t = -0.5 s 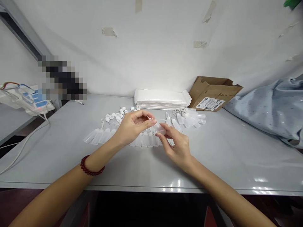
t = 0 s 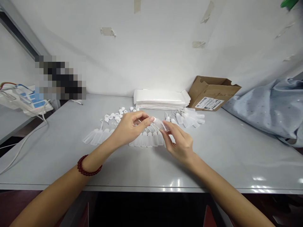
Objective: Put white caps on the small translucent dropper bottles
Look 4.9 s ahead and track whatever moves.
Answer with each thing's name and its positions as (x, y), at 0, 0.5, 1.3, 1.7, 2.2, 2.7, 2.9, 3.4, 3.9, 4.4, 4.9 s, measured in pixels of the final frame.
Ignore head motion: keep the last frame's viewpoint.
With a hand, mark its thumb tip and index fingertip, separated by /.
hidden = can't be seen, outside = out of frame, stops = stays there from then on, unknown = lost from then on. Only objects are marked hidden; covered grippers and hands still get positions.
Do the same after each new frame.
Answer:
small translucent dropper bottle: (160, 125) (164, 135) (165, 136) (165, 137) (168, 132) (188, 112) (184, 113) (186, 114) (186, 114) hidden hidden
small translucent dropper bottle: hidden hidden hidden hidden (173, 141) (173, 141) (173, 141) (173, 141) (172, 140) (171, 126) (163, 134)
small white cap: (154, 120) (157, 130) (162, 134) (161, 137) (166, 130) hidden hidden hidden hidden hidden hidden
small white cap: hidden hidden (134, 111) (134, 111) (134, 111) (135, 111) (136, 113) (135, 115) (134, 117) (146, 111) (156, 126)
left hand: (155, 118)/(153, 123) (160, 130)/(159, 134) (164, 135)/(162, 143) (163, 139)/(160, 145) (154, 127)/(156, 126) (135, 114)/(139, 108) (136, 114)/(139, 113) (135, 119)/(136, 122) (133, 119)/(136, 119) (147, 113)/(146, 110) (157, 125)/(157, 124)
right hand: (163, 131)/(158, 123) (160, 134)/(156, 127) (167, 130)/(163, 131) (163, 127)/(162, 135) (164, 119)/(163, 128) (184, 114)/(183, 106) (180, 115)/(183, 106) (173, 152)/(169, 131) (174, 147)/(169, 134) (169, 135)/(166, 117) (164, 146)/(155, 126)

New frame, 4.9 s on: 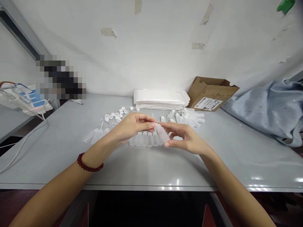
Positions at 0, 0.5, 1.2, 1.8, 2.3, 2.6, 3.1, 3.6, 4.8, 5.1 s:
small white cap: (156, 125) (154, 129) (152, 131) (155, 129) (157, 128) (155, 130) (158, 130) (157, 127) (158, 126) (158, 129)
left hand: (157, 124)/(157, 124) (155, 128)/(156, 128) (154, 129)/(154, 128) (157, 131)/(159, 128) (158, 125)/(158, 126) (158, 127)/(154, 132) (159, 130)/(161, 129) (158, 123)/(154, 126) (161, 127)/(158, 132) (159, 129)/(157, 136)
right hand: (164, 145)/(155, 125) (167, 146)/(154, 130) (165, 146)/(158, 140) (165, 131)/(158, 129) (161, 130)/(155, 131) (158, 132)/(155, 132) (164, 127)/(166, 137) (160, 133)/(162, 129) (164, 128)/(162, 127) (161, 131)/(160, 130)

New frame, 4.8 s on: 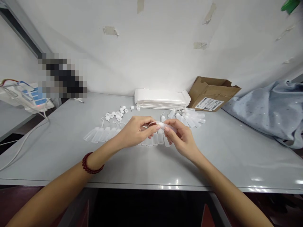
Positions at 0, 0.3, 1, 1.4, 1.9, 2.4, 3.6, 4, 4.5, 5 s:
small translucent dropper bottle: (165, 127) (166, 131) (169, 128) (190, 111) (190, 112) hidden hidden hidden hidden hidden
small translucent dropper bottle: (167, 141) (167, 141) (167, 141) (167, 141) (167, 141) (168, 140) (172, 127) (169, 128) (170, 134) (169, 139)
small white cap: (159, 125) (158, 128) (162, 126) (185, 110) hidden hidden hidden hidden hidden hidden
small white cap: hidden hidden hidden hidden hidden hidden (146, 113) (160, 123) (163, 131) (162, 137)
left hand: (162, 127)/(159, 131) (160, 128)/(157, 135) (157, 129)/(161, 125) (129, 109)/(133, 109) (140, 115)/(143, 114) (138, 115)/(145, 111) (149, 114)/(148, 114) (162, 125)/(161, 122) (164, 129)/(163, 130) (161, 137)/(164, 138)
right hand: (165, 127)/(163, 126) (162, 131)/(161, 129) (166, 122)/(166, 132) (190, 112)/(193, 108) (170, 129)/(170, 132) (166, 152)/(163, 135) (164, 126)/(160, 122) (162, 128)/(162, 130) (157, 136)/(163, 139) (156, 144)/(161, 147)

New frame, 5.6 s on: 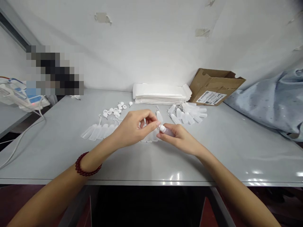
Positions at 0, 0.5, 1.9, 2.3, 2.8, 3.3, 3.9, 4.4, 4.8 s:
small translucent dropper bottle: (167, 131) (164, 133) (164, 135) (168, 135) (166, 135) (168, 131) (185, 108) (186, 110) hidden
left hand: (161, 124)/(158, 126) (162, 126)/(148, 135) (163, 133)/(157, 141) (163, 133)/(161, 136) (163, 134)/(161, 137) (161, 129)/(162, 128) (121, 105)/(122, 104) (131, 108)/(135, 109) (134, 113)/(137, 114)
right hand: (157, 135)/(168, 139) (159, 134)/(161, 136) (161, 136)/(163, 139) (159, 137)/(164, 142) (160, 136)/(164, 139) (158, 135)/(164, 139) (183, 111)/(188, 103) (178, 113)/(186, 112) (155, 144)/(157, 126)

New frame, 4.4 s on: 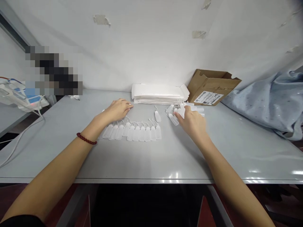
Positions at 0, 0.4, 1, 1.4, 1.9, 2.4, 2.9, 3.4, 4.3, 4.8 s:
small translucent dropper bottle: (159, 133) (158, 133) (160, 131) (162, 127) (160, 128) (163, 124) (163, 124) (165, 122) (160, 129) (160, 128)
small white cap: (130, 105) (132, 106) (136, 108) (149, 117) (151, 115) (153, 119) (155, 120) (157, 118) (154, 126) (154, 125)
left hand: (129, 108)/(133, 109) (132, 113)/(135, 114) (139, 110)/(140, 108) (152, 119)/(155, 116) (153, 113)/(152, 114) (156, 117)/(155, 117) (158, 121)/(156, 120) (155, 115)/(153, 116) (155, 127)/(152, 133) (156, 122)/(147, 134)
right hand: (176, 113)/(183, 112) (153, 143)/(155, 126) (158, 139)/(158, 126) (159, 138)/(155, 119) (159, 139)/(152, 118) (160, 127)/(153, 119) (161, 123)/(156, 124) (162, 123)/(158, 123) (157, 129)/(162, 136) (155, 132)/(162, 134)

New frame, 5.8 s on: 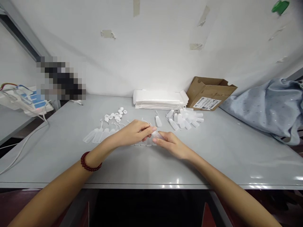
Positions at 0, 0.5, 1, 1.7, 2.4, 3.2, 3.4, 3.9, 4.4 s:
small translucent dropper bottle: (159, 136) (160, 137) (175, 116) (191, 114) (189, 114) hidden hidden hidden hidden
small translucent dropper bottle: (155, 139) (155, 139) (155, 139) (155, 139) (154, 138) (156, 134) stops
small white cap: (154, 133) (155, 135) (171, 111) hidden hidden hidden hidden hidden hidden
small white cap: hidden hidden hidden hidden (118, 115) (141, 115) (152, 120) stops
left hand: (157, 129)/(146, 139) (157, 133)/(149, 142) (149, 118)/(149, 113) (119, 110)/(122, 109) (120, 120)/(116, 123) (143, 114)/(140, 119) (154, 117)/(152, 124) (155, 118)/(152, 127) (155, 118)/(151, 129)
right hand: (153, 138)/(160, 146) (155, 139)/(167, 146) (176, 114)/(170, 119) (188, 112)/(192, 107) (151, 147)/(152, 129) (153, 144)/(152, 124) (152, 144)/(151, 122) (152, 143)/(152, 125) (153, 143)/(155, 128)

